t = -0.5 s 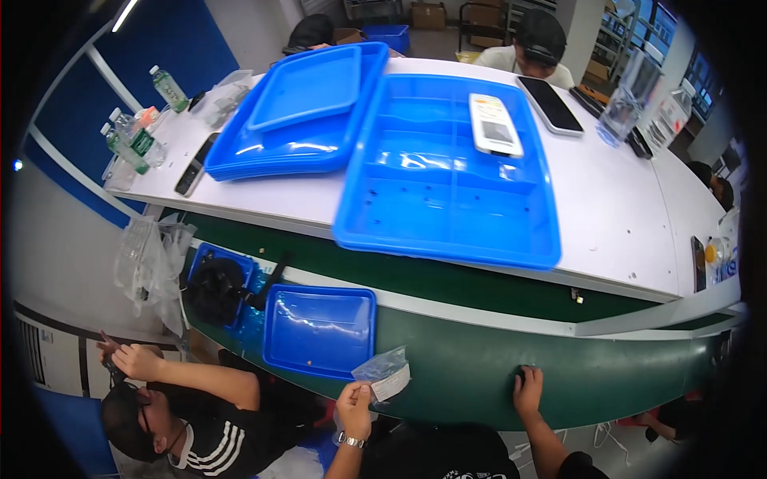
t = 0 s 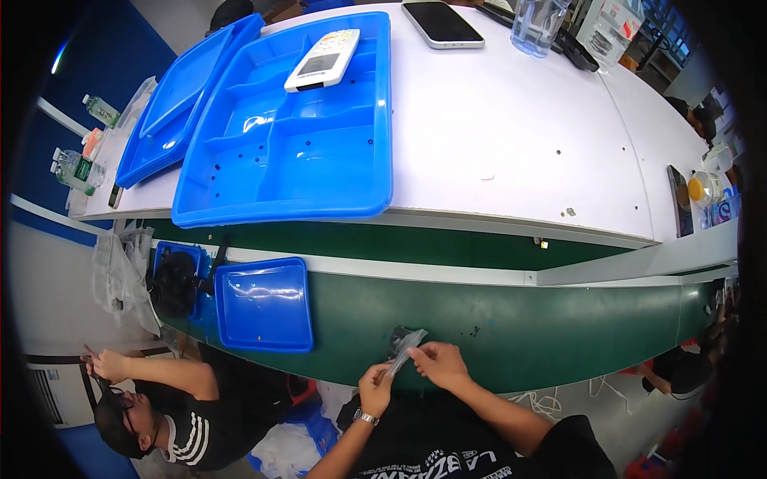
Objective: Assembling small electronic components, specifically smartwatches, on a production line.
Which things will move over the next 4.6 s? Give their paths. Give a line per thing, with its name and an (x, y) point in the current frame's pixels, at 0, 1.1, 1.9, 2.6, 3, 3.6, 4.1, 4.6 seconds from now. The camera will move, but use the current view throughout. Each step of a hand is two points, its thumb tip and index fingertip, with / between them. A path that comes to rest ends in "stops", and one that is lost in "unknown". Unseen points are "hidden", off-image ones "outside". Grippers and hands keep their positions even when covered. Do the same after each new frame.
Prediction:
right hand: (412, 351)/(418, 355) (470, 335)/(482, 320) (475, 335)/(476, 330) (449, 342)/(449, 341) (426, 374)/(422, 366) (416, 371)/(415, 365) (474, 343)/(479, 333) (474, 338)/(476, 335)

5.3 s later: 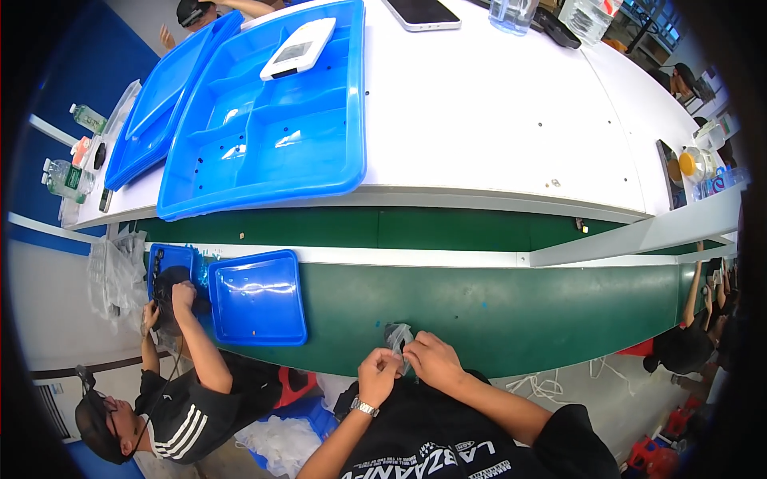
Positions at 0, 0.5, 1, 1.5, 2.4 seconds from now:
right hand: (406, 355)/(408, 352) (447, 324)/(448, 319) (452, 321)/(454, 319) (404, 352)/(403, 347) (399, 351)/(398, 343)

